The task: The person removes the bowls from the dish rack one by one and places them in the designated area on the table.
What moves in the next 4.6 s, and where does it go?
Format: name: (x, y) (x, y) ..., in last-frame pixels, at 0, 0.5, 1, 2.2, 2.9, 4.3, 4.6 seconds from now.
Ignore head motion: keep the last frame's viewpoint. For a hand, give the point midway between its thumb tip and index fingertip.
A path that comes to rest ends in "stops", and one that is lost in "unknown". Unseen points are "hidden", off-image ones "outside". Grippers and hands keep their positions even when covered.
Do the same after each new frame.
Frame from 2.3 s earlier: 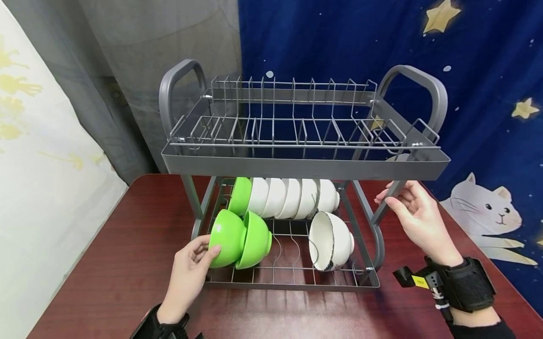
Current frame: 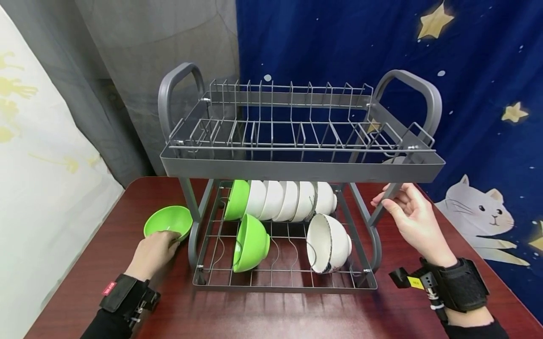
green plastic bowl: (251, 243) (251, 243) (251, 243) (251, 242) (168, 241) (167, 220) (168, 219)
left hand: (183, 242) (164, 221) (231, 231) (249, 247) (147, 257) (184, 235) (186, 234)

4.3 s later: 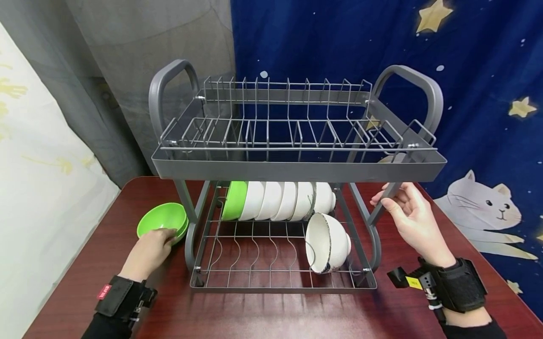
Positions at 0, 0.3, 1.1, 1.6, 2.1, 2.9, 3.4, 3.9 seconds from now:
left hand: (180, 236) (182, 236) (177, 210) (237, 189) (240, 194) (228, 193) (220, 192) (220, 199)

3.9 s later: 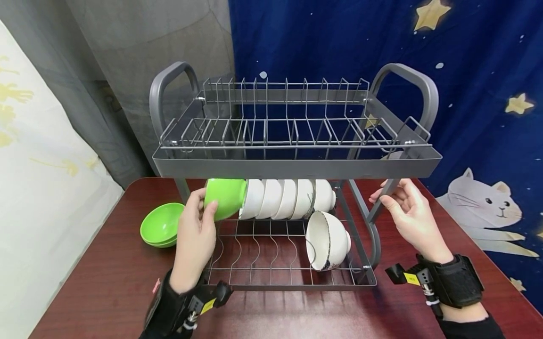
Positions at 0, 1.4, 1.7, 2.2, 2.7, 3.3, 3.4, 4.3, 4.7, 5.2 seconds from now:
green plastic bowl: (226, 198) (153, 217) (159, 218) (162, 221) stops
plain white bowl: (254, 199) (254, 199) (254, 199) (254, 199) (254, 199) (254, 199) (254, 199) (254, 198) (247, 198) (240, 195)
left hand: (219, 197) (158, 236) (163, 238) (168, 239) (173, 225) (240, 194) (248, 188) (258, 194) (246, 189) (236, 184)

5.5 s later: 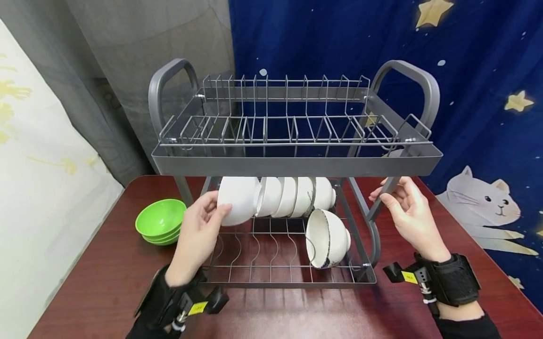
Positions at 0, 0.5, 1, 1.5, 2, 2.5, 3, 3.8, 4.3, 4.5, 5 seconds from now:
plain white bowl: (238, 200) (219, 245) (146, 257) (151, 267) (159, 270) (158, 270) (151, 273) stops
left hand: (235, 201) (211, 283) (152, 298) (171, 294) (171, 304) (175, 295) (231, 215) (274, 189) (277, 193) (277, 194) (264, 188)

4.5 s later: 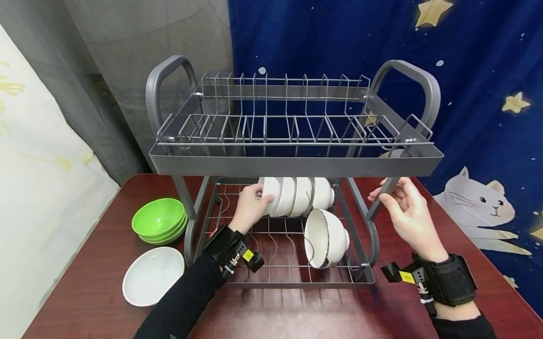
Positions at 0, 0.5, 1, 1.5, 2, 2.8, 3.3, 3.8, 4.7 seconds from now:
plain white bowl: (271, 195) (263, 196) (252, 202) (216, 240) (184, 253) (147, 269) (150, 268) (152, 264) (146, 272)
left hand: (276, 193) (263, 188) (248, 199) (210, 260) unknown

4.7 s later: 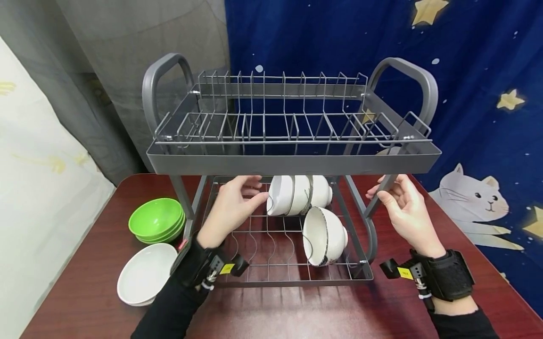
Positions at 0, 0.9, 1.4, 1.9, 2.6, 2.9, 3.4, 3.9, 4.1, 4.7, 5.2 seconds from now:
plain white bowl: (281, 195) (284, 194) (277, 194) (263, 193) (220, 242) (170, 257) (143, 262) (143, 264) (145, 267) (151, 272) (151, 272)
left hand: (268, 188) (289, 195) (276, 189) (256, 187) (210, 276) (163, 303) (145, 298) (152, 293) (153, 297) (167, 223) (181, 162)

